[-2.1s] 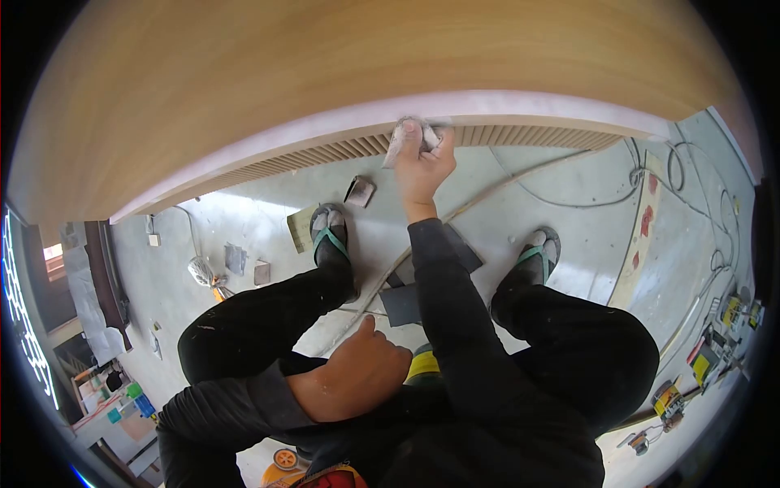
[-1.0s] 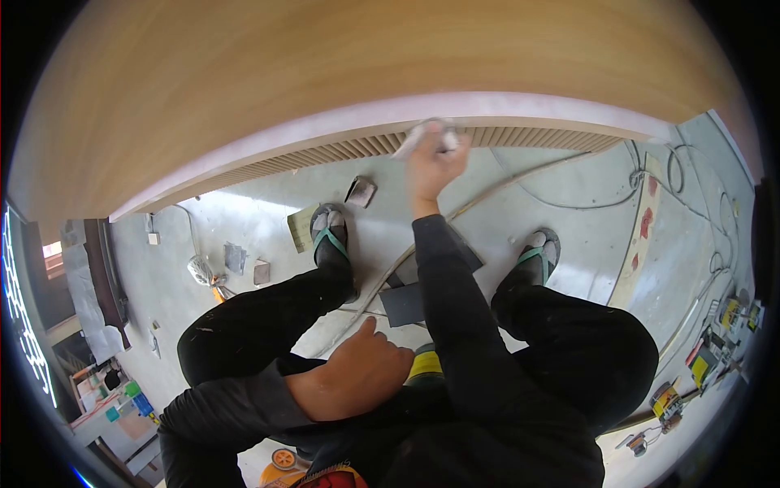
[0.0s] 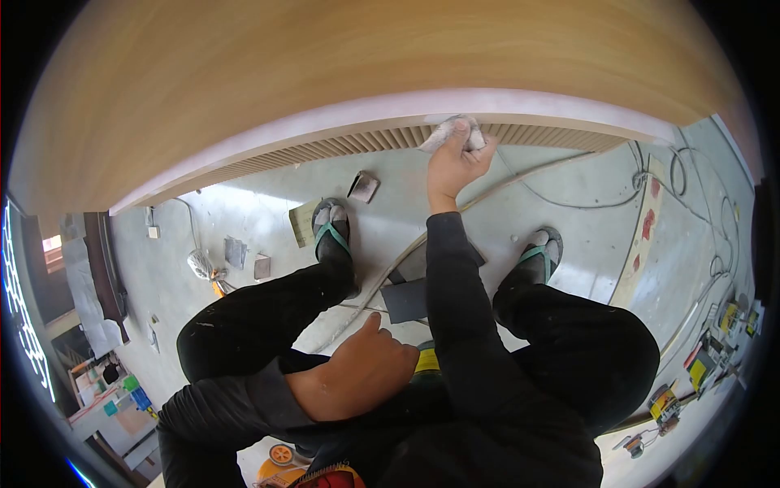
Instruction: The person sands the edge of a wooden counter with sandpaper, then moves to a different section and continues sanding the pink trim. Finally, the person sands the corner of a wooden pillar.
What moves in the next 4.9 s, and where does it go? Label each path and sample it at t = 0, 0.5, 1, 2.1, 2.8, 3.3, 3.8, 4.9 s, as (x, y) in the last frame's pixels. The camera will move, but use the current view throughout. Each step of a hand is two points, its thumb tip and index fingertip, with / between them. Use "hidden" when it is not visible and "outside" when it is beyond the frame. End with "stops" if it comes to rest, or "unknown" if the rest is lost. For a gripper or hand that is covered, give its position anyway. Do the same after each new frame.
folded dusty sandpaper: (450, 133) (447, 134) (425, 134) (420, 132) (440, 129) (417, 135) (437, 133) (435, 134)
right hand: (446, 119)/(451, 134) (444, 118)/(451, 132) (426, 122)/(440, 135) (421, 116)/(434, 131) (453, 115)/(455, 128) (427, 121)/(436, 131) (442, 123)/(447, 135) (458, 123)/(456, 135)

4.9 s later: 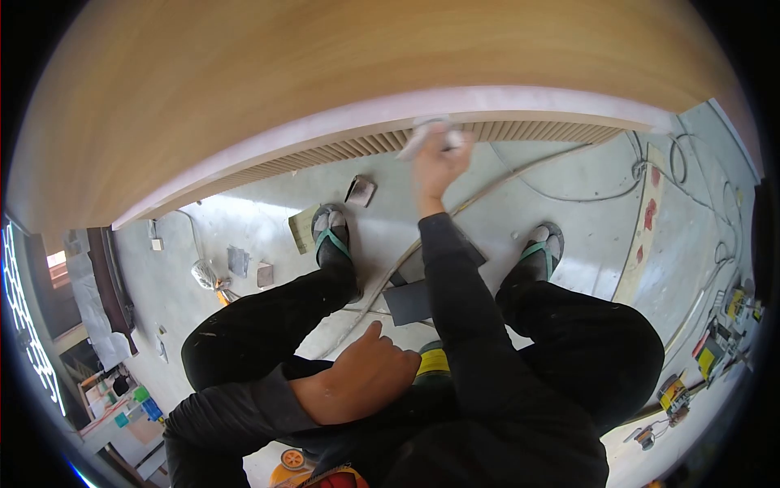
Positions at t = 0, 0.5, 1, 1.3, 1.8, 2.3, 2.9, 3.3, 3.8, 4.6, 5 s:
folded dusty sandpaper: (427, 135) (439, 134) (420, 137) (429, 137) (408, 139) (420, 137) (424, 135) (438, 133) (416, 162) (414, 159) (405, 157)
left hand: (394, 371)/(395, 367) (397, 371)/(398, 364) (392, 366)/(394, 361) (396, 366)/(398, 361) (396, 369)/(399, 364) (397, 371)/(398, 366) (396, 371)/(395, 367) (392, 366)/(393, 361) (379, 365)/(385, 348) (387, 368)/(393, 349) (387, 364)/(394, 349)
right hand: (448, 123)/(448, 135) (456, 116)/(454, 134) (413, 118)/(427, 126) (437, 119)/(444, 130) (412, 122)/(422, 134) (440, 121)/(443, 132) (437, 121)/(442, 137) (432, 125)/(438, 134) (444, 129)/(420, 156) (435, 125)/(426, 154) (421, 123)/(414, 157)

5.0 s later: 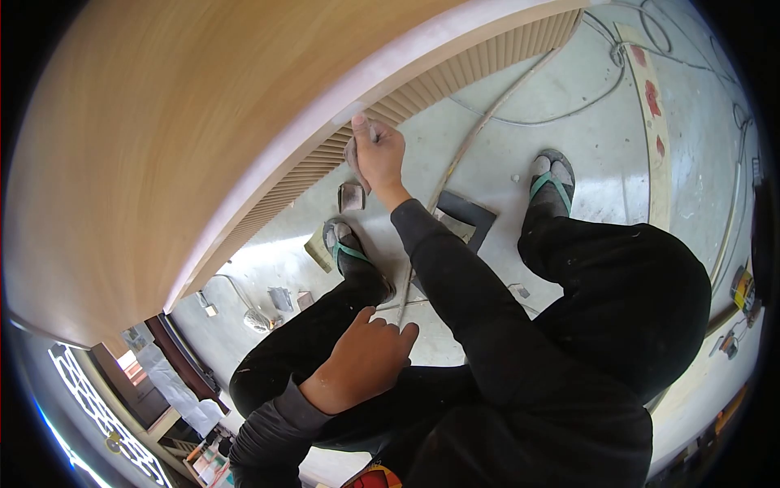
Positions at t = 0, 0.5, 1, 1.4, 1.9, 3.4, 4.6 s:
folded dusty sandpaper: (356, 154) (342, 161) (363, 142) (347, 149) (345, 168) (372, 140) (361, 129)
right hand: (353, 116)/(367, 148) (334, 130)/(357, 154) (363, 102)/(375, 134) (335, 119)/(359, 143) (349, 128)/(354, 154) (384, 123)/(385, 114) (367, 108)/(369, 114)

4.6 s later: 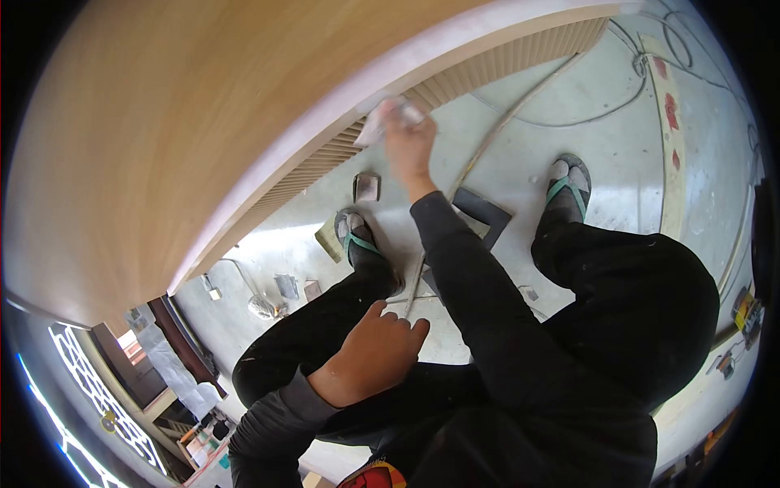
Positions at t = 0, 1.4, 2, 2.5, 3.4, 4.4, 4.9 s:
folded dusty sandpaper: (383, 118) (391, 113) (384, 121) (386, 117) (378, 123) (386, 114) (401, 107)
left hand: (406, 349)/(410, 335) (409, 352)/(420, 328) (410, 351)/(428, 319) (413, 350)/(433, 315) (410, 351)/(430, 316) (416, 351)/(438, 317) (419, 352)/(441, 318)
right hand: (390, 98)/(391, 104) (391, 95)/(394, 97) (384, 102)/(386, 105) (393, 96)/(394, 101) (369, 109)/(376, 116) (382, 97)/(385, 101) (389, 97)/(391, 101)

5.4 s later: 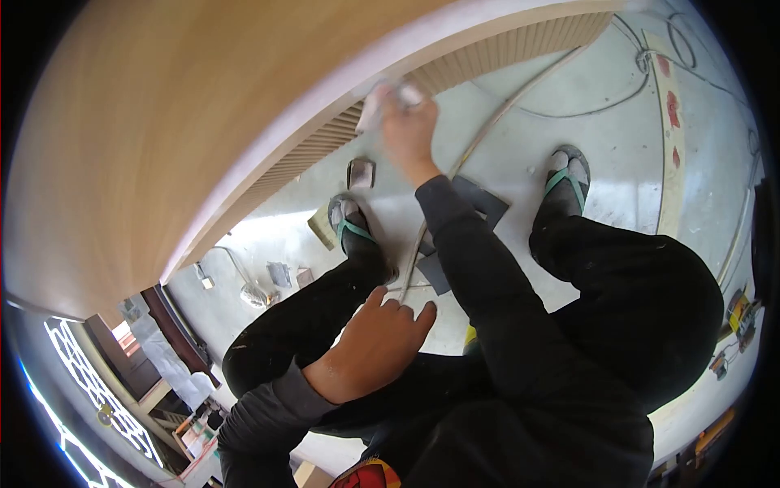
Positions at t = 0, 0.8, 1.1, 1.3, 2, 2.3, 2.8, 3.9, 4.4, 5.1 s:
folded dusty sandpaper: (384, 101) (369, 112) (371, 111) (374, 102) (385, 96) (379, 98) (363, 109) (359, 117) (379, 99) (398, 93)
right hand: (379, 90)/(382, 97) (366, 90)/(372, 104) (363, 94)/(371, 100) (373, 83)/(377, 88) (373, 87)/(375, 98) (379, 83)/(379, 92) (355, 91)/(362, 96) (352, 100)/(360, 104) (387, 77)/(393, 86) (385, 76)/(393, 85)

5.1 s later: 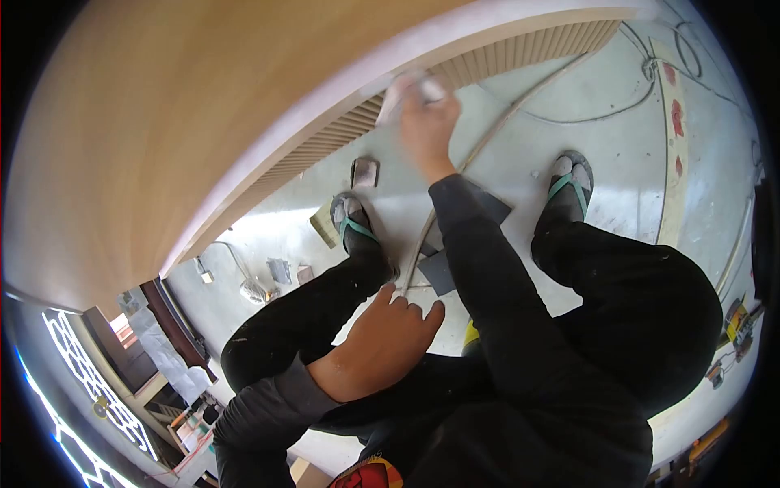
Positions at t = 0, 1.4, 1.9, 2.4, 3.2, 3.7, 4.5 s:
folded dusty sandpaper: (405, 95) (387, 102) (369, 112) (396, 92) (393, 95) (377, 110) (379, 108)
right hand: (392, 78)/(399, 87) (388, 86)/(390, 94) (371, 91)/(376, 98) (396, 74)/(398, 82) (388, 79)/(388, 85) (367, 96)/(375, 102) (367, 93)/(377, 98)

